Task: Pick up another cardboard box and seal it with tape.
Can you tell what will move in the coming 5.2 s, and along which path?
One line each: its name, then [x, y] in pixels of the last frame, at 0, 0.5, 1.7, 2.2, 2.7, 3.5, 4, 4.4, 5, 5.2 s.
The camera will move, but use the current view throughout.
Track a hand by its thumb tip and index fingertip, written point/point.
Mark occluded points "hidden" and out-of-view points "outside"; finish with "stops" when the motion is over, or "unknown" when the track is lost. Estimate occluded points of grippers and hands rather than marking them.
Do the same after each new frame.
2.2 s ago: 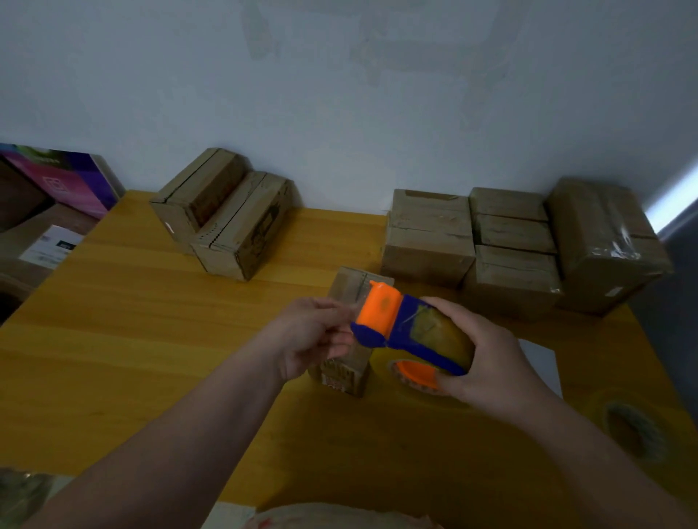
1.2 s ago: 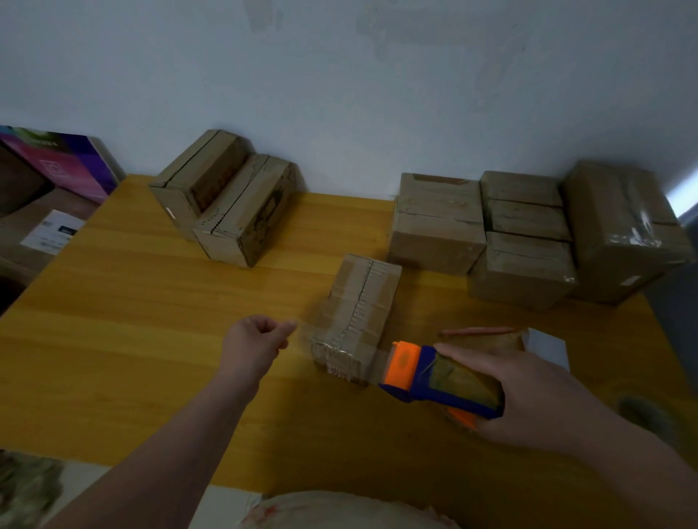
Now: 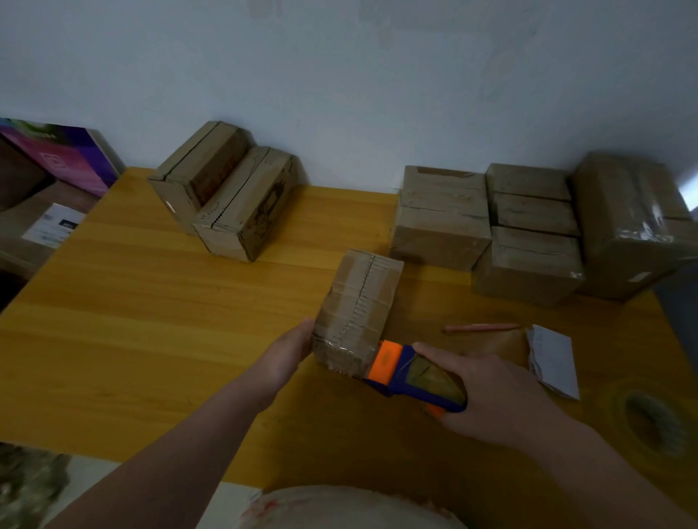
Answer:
orange and blue tape dispenser: [422, 378] [433, 382] [418, 373] [427, 377] [425, 355] [458, 376] stops
small cardboard box with red-lettered sticker: [358, 312] [361, 308] [361, 307] [359, 307] [328, 331] [327, 366] [329, 366] [328, 366] stops
left hand: [316, 312]/[323, 319] [378, 402]/[380, 328] [347, 376]/[377, 322] [338, 349]/[380, 316] [340, 265]/[358, 269] [324, 358]/[329, 344] [326, 362]/[335, 338] [314, 358]/[333, 338] [308, 331]/[309, 289] [312, 332]/[319, 289]
right hand: [426, 408]/[412, 330] [434, 413]/[418, 333] [414, 395]/[391, 328] [416, 395]/[416, 334] [424, 375]/[425, 312] [350, 350]/[343, 330] [346, 331]/[347, 340] [344, 315]/[353, 341] [342, 302]/[344, 318] [344, 301]/[347, 318]

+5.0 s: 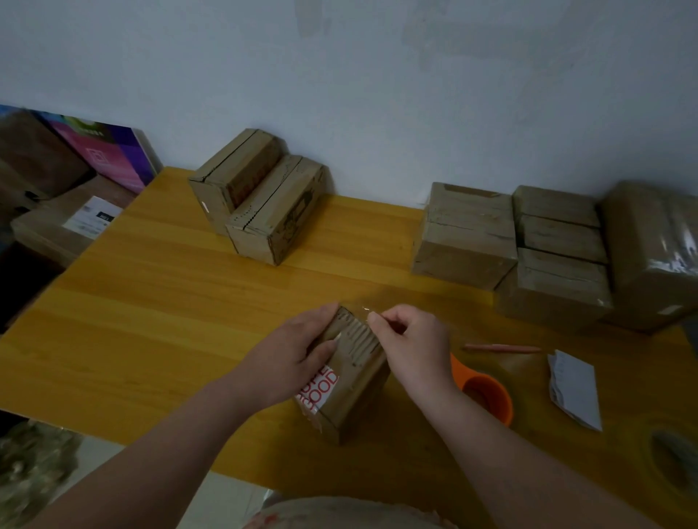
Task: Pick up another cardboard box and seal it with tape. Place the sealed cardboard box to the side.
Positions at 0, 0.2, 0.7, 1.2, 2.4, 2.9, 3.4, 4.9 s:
small cardboard box with red-lettered sticker: [348, 371] [349, 373] [356, 373] [360, 372] [362, 379] [359, 373] [370, 297] [471, 285]
long cardboard box with black print: [276, 208] [276, 208] [276, 208] [276, 208] [276, 208] [276, 208] [276, 208] [272, 191]
left hand: [335, 337]/[337, 296] [340, 338]/[348, 297] [350, 348]/[370, 314] [348, 361]/[352, 338] [357, 361]/[357, 341] [387, 403]/[365, 330] [367, 343]/[364, 238] [276, 236]/[250, 205]
right hand: [369, 311]/[370, 327] [372, 310]/[373, 327] [385, 315]/[384, 333] [367, 419]/[362, 302] [398, 408]/[378, 340] [382, 387]/[357, 314] [382, 337]/[383, 231] [366, 290]/[372, 246]

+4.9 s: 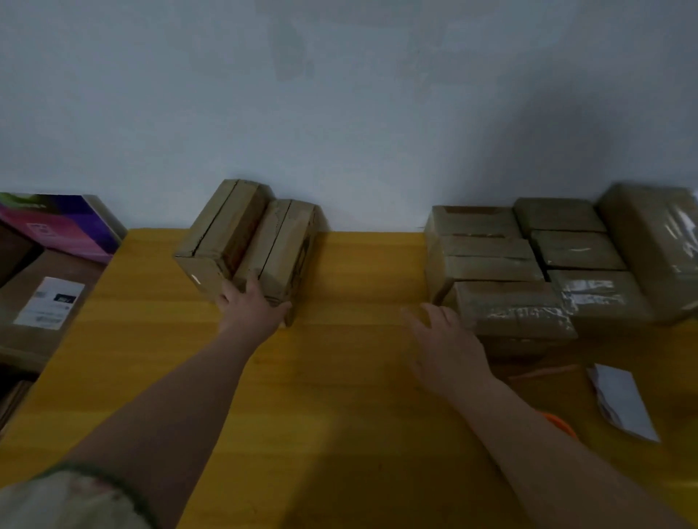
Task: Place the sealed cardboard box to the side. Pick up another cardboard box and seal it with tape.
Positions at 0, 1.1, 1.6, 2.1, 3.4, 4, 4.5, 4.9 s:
orange and blue tape dispenser: [556, 423] [512, 395] [410, 421] [406, 439] [390, 433] stops
long cardboard box with black print: [279, 256] [359, 424] [379, 475] [370, 491] [370, 491] [371, 489] [372, 494] [383, 488]
left hand: [288, 301]/[250, 270] [296, 440]/[313, 367] [293, 445]/[347, 407] [316, 389]/[327, 393] [286, 386]/[278, 414] [286, 398]/[299, 384] [339, 460]/[322, 357] [338, 474]/[356, 374]
right hand: [406, 350]/[401, 299] [513, 416]/[526, 416] [398, 479]/[417, 389] [404, 496]/[411, 394] [396, 471]/[380, 390] stops

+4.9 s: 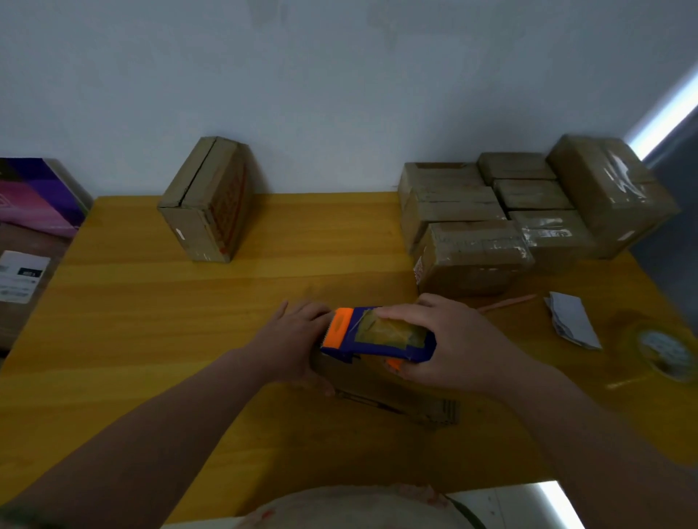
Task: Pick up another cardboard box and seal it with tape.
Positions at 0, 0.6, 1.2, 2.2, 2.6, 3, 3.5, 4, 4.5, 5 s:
orange and blue tape dispenser: [382, 337] [400, 338] [440, 346] [457, 361] [399, 351] [436, 367] [431, 375] [429, 364] [437, 374] [451, 333]
long cardboard box with black print: [376, 378] [350, 363] [352, 356] [346, 349] [306, 336] [310, 336] [317, 332] [311, 334] [311, 339] [324, 312]
left hand: [333, 391]/[343, 308] [300, 378]/[318, 303] [329, 386]/[344, 309] [396, 410]/[372, 328] [348, 391]/[332, 312] [342, 393]/[333, 316] [376, 402]/[369, 330] [378, 389]/[386, 333] [373, 386]/[386, 334] [367, 355]/[358, 305]
right hand: [386, 365]/[371, 304] [410, 372]/[386, 318] [453, 382]/[430, 323] [465, 397]/[451, 337] [408, 382]/[392, 322] [451, 406]/[426, 343] [442, 404]/[418, 342] [432, 381]/[404, 334] [431, 377]/[409, 344] [453, 354]/[460, 293]

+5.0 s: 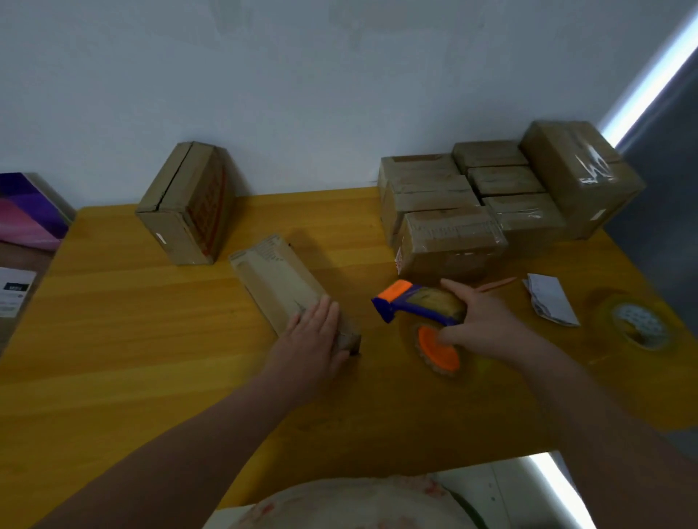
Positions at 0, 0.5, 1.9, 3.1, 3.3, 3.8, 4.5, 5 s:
orange and blue tape dispenser: [428, 316] [415, 315] [388, 304] [389, 345] [389, 345] [387, 345] stops
long cardboard box with black print: [292, 297] [305, 280] [316, 258] [316, 258] [316, 258] [316, 258] [323, 270] [326, 271]
left hand: [347, 343]/[337, 295] [323, 343]/[338, 300] [314, 274]/[328, 292] [281, 306]/[275, 328] [282, 308]/[277, 334] [272, 303]/[273, 307] [336, 363]/[314, 301] [347, 385]/[339, 312]
right hand: [430, 336]/[435, 278] [406, 339]/[425, 301] [395, 341]/[396, 291] [399, 380]/[399, 328] [394, 378]/[401, 333] [393, 380]/[399, 335] [393, 384]/[400, 338] [396, 385]/[401, 336]

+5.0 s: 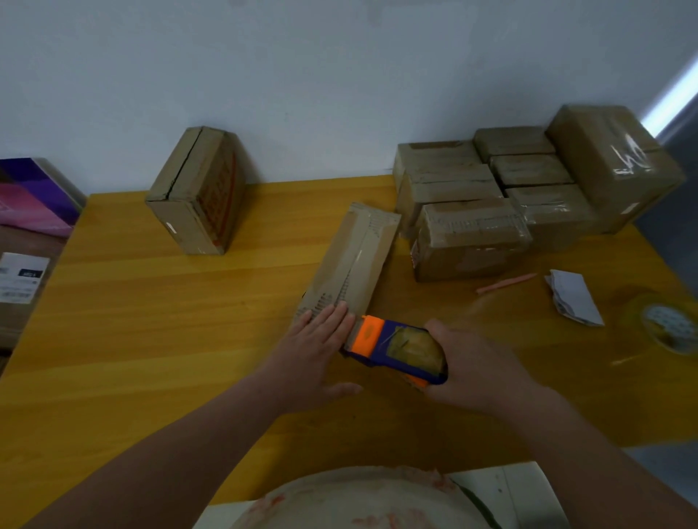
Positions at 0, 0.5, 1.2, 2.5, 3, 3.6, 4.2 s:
orange and blue tape dispenser: [401, 349] [438, 356] [406, 352] [426, 342] [421, 344] stops
long cardboard box with black print: [348, 275] [356, 275] [350, 274] [302, 310] [312, 310] [307, 295] [300, 301]
left hand: [361, 385]/[354, 308] [359, 382]/[354, 307] [337, 347]/[354, 303] [327, 214]/[342, 223] [339, 259]/[334, 268] [339, 287]/[344, 272] [319, 266]/[288, 215]
right hand: [413, 386]/[418, 335] [445, 392]/[441, 329] [412, 371]/[415, 342] [408, 314]/[416, 294] [374, 255]/[360, 248] [358, 248]/[358, 258] [345, 228]/[347, 238]

